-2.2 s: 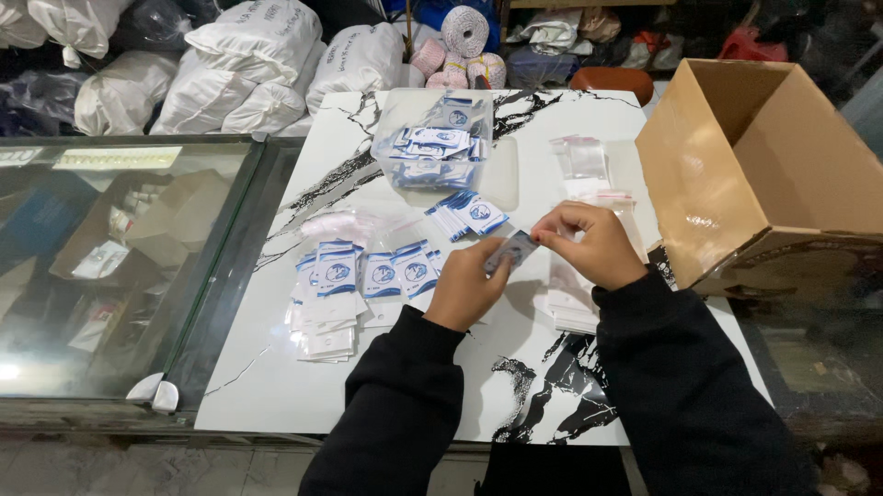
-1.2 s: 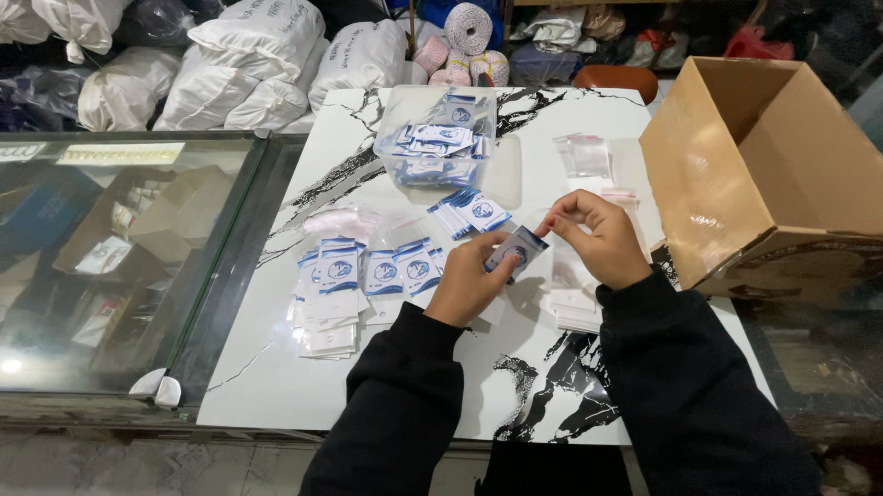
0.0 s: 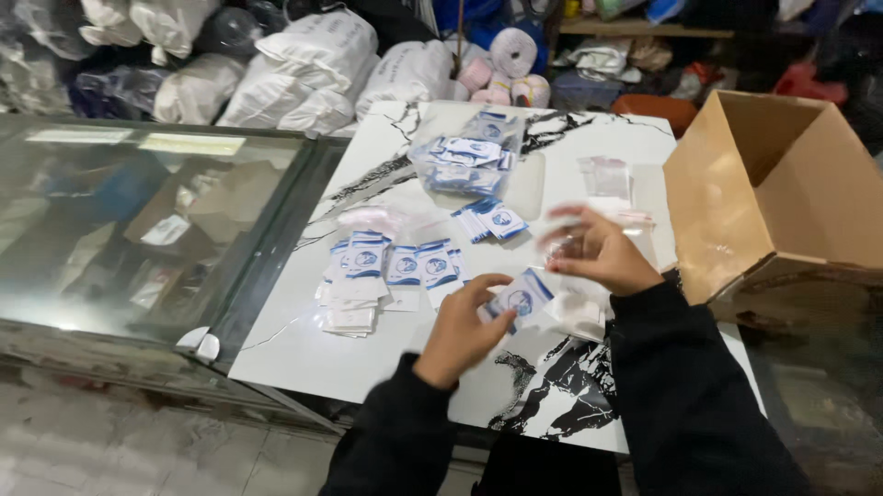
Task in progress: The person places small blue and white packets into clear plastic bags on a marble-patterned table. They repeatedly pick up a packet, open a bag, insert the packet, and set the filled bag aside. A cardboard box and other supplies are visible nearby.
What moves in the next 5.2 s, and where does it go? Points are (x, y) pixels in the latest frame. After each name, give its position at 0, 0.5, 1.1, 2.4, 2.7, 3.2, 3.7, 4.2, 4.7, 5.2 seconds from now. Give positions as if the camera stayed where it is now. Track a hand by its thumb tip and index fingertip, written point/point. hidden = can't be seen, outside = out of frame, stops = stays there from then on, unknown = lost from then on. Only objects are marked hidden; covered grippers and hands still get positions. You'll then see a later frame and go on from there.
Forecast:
blue and white packet in clear bag: (517, 302) (464, 296) (460, 297) (422, 272) (415, 271) (413, 262) (420, 252) (413, 258) stops
clear plastic bag: hidden hidden hidden hidden hidden hidden hidden (601, 283) (596, 284) (529, 264)
left hand: (519, 323)/(522, 286) (469, 292)/(448, 276) (473, 305)/(444, 281) (465, 294)/(397, 249) (442, 290)/(385, 260) (421, 283)/(388, 257) (426, 275)/(392, 233) (512, 268)/(510, 235) (540, 266)/(549, 259) (500, 220)/(516, 220)
right hand: (549, 270)/(561, 202) (556, 247)/(558, 217) (555, 243)/(553, 231) (555, 245)/(550, 238) (554, 249)/(549, 241) (555, 249)/(550, 242) (568, 248)/(564, 243) (639, 228)/(640, 217) (596, 276)/(597, 261) (552, 233)/(551, 214)

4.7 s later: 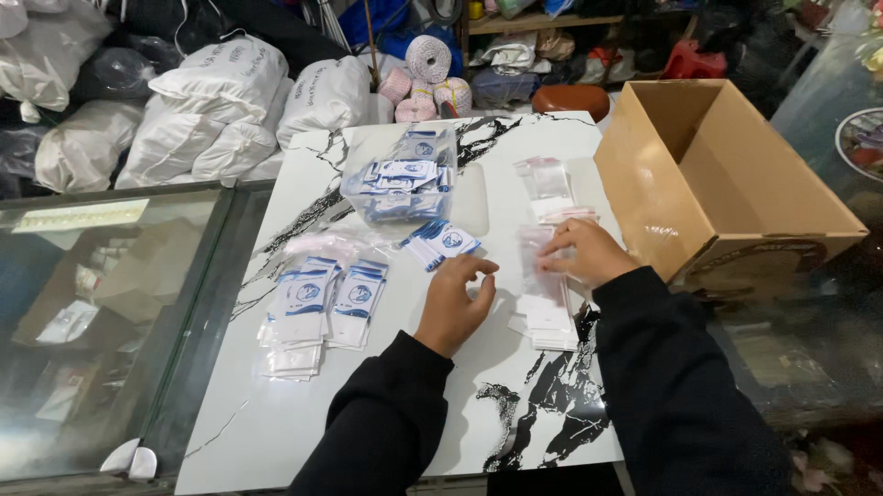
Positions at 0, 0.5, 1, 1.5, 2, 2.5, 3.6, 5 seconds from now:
clear plastic bag: (546, 282) (479, 280) (483, 296) (479, 310) (474, 317) (463, 311) (472, 312) (472, 302)
blue and white packet: (454, 241) (454, 241) (468, 242) (516, 227) (505, 240) (507, 247) (498, 270) (480, 278)
left hand: (491, 279)/(498, 270) (442, 239)/(458, 237) (463, 279)/(476, 285) (484, 269)/(483, 272) (493, 276)/(491, 277) (492, 274)/(492, 279) (496, 281)/(497, 286) (484, 267)/(489, 265)
right hand: (545, 274)/(543, 259) (495, 243)/(491, 224) (467, 256)/(473, 237) (525, 213)/(522, 204) (520, 218)/(526, 204) (517, 230)/(517, 215) (501, 249)/(503, 234) (489, 251)/(486, 246)

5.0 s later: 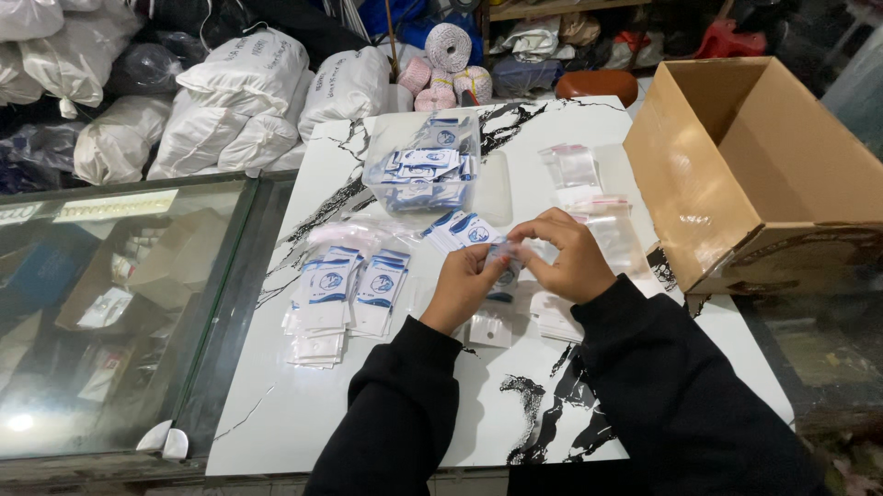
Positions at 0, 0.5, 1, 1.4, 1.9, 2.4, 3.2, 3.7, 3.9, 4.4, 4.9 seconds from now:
clear plastic bag: (495, 295) (495, 295) (498, 301) (495, 302) (394, 262) (378, 296) stops
blue and white packet: (504, 270) (504, 279) (505, 285) (500, 288) (436, 289) (382, 290) stops
clear plastic bag: hidden hidden hidden hidden (559, 271) (556, 274) (473, 294) (471, 287) (478, 293) (471, 299) (474, 306)
blue and white packet: (476, 233) (476, 233) (476, 233) (476, 233) (476, 233) (476, 233) (476, 233) (483, 242) (494, 241) (530, 215) (527, 235)
left hand: (507, 259)/(512, 257) (506, 258)/(514, 250) (520, 278)/(510, 229) (518, 281)/(511, 231) (415, 253)/(408, 235) (452, 244)/(450, 218) (468, 246)/(481, 228) (478, 241)/(484, 238) (488, 246)/(488, 244) (495, 257)/(494, 255) (502, 262)/(507, 267)
right hand: (513, 243)/(510, 237) (513, 240)/(509, 239) (519, 228)/(511, 242) (525, 233)/(510, 242) (555, 244)/(555, 230) (568, 258)/(563, 252) (505, 261)/(489, 228) (497, 258)/(493, 250) (514, 243)/(505, 232) (550, 210)/(555, 187) (546, 218)/(543, 196)

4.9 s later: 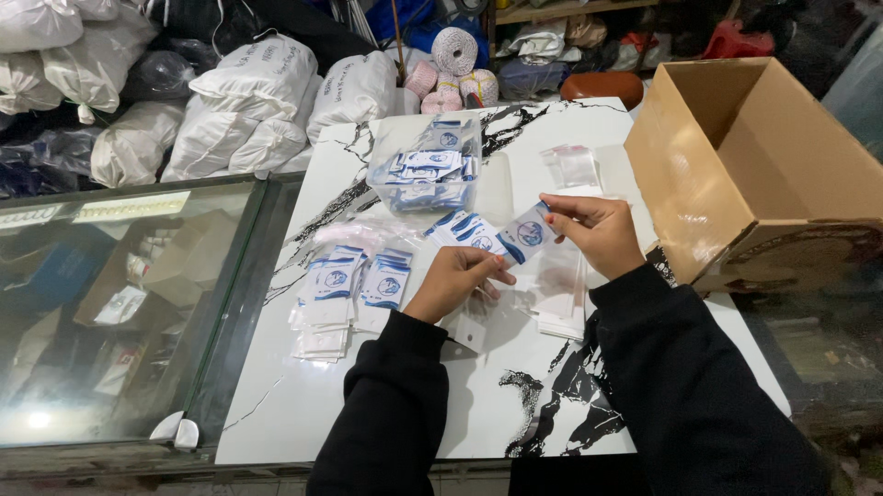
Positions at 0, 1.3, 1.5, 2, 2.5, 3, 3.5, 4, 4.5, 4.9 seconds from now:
clear plastic bag: (477, 303) (486, 298) (486, 298) (493, 296) (493, 297) (498, 297) (492, 297) (475, 301) (393, 276) (379, 284)
blue and white packet: (528, 233) (503, 269) (501, 270) (505, 270) (505, 274) (505, 281) (500, 282) (486, 291) (399, 269) (382, 276)
left hand: (504, 259)/(510, 265) (505, 258)/(507, 262) (500, 257)/(502, 263) (517, 269)/(520, 262) (509, 273)/(514, 262) (513, 269)/(519, 256) (514, 286)/(520, 242) (500, 285)/(513, 268) (398, 264)/(359, 230) (454, 293)/(443, 269)
right hand: (548, 216)/(545, 195) (507, 264)/(512, 244) (507, 258)/(510, 246) (522, 237)/(520, 229) (524, 232)/(520, 229) (515, 260)/(519, 231) (512, 261)/(512, 242) (518, 249)/(525, 214) (513, 244)/(513, 235) (514, 298)/(513, 281)

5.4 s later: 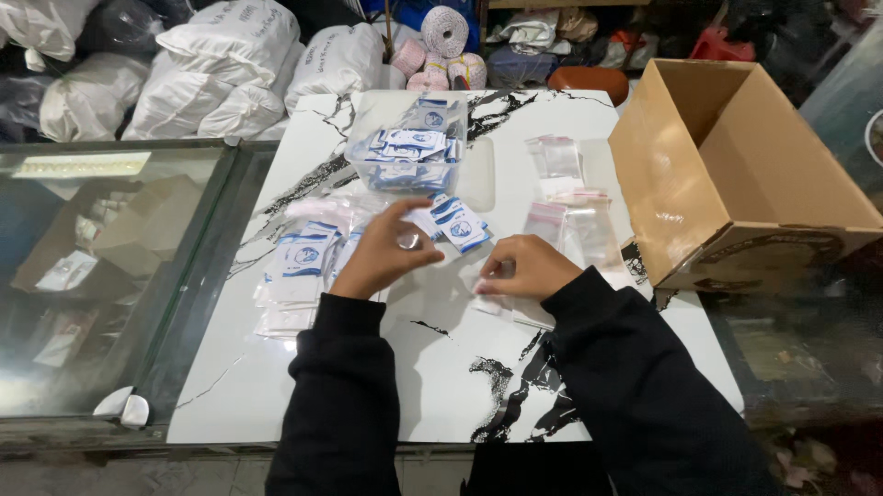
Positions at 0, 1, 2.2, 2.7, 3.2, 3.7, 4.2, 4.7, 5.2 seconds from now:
clear plastic bag: (493, 282) (434, 266) (458, 272) (439, 280) (443, 283) (449, 283) (457, 280) stops
blue and white packet: (462, 229) (458, 223) (507, 193) (485, 229) (476, 242) (471, 250) stops
left hand: (439, 263)/(432, 208) (411, 202)/(414, 192) (472, 250)/(453, 212) (478, 257)/(461, 217) (484, 260)/(474, 245) (485, 254)/(474, 247) (490, 258)/(482, 251) (489, 255)/(483, 254) (488, 255)/(482, 261)
right hand: (482, 292)/(485, 274) (469, 252)/(465, 227) (528, 201)/(541, 173) (505, 227)/(507, 196) (495, 235)/(491, 205) (485, 243)/(485, 229) (489, 233)/(493, 224) (494, 222)/(492, 221) (500, 222)/(496, 219)

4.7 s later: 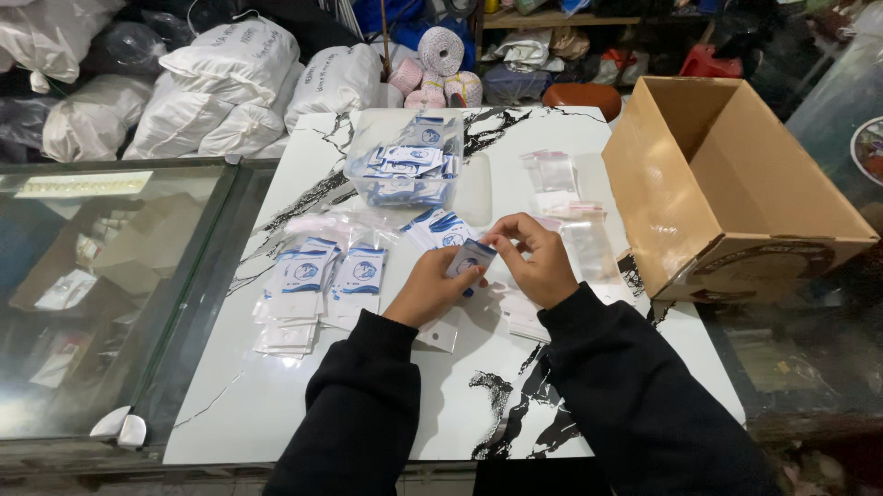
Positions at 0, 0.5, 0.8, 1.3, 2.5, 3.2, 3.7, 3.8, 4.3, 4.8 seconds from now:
clear plastic bag: (455, 292) (453, 294) (452, 294) (450, 298) (456, 306) (453, 304) (372, 264) (374, 270) (356, 284) (356, 284)
blue and white packet: (470, 263) (468, 267) (466, 268) (460, 277) (467, 288) (463, 293) (375, 260) (374, 258) (360, 277) (360, 277)
clear plastic bag: hidden hidden hidden hidden hidden (534, 287) (526, 273) (526, 272) (484, 265) (430, 281)
left hand: (486, 269)/(480, 268) (485, 269)/(480, 275) (483, 269)/(479, 278) (484, 273)/(487, 269) (496, 299)/(498, 273) (492, 287)/(496, 273) (383, 262)/(359, 230) (383, 271)/(346, 236) (452, 228)/(467, 244) (434, 222)/(442, 219)
right hand: (491, 236)/(489, 235) (496, 236)/(493, 234) (494, 234)/(492, 235) (492, 239)/(486, 242) (498, 243)/(493, 250) (507, 237)/(502, 235) (525, 275)/(536, 252) (530, 273)/(536, 254) (500, 248)/(495, 233) (488, 262)/(480, 257)

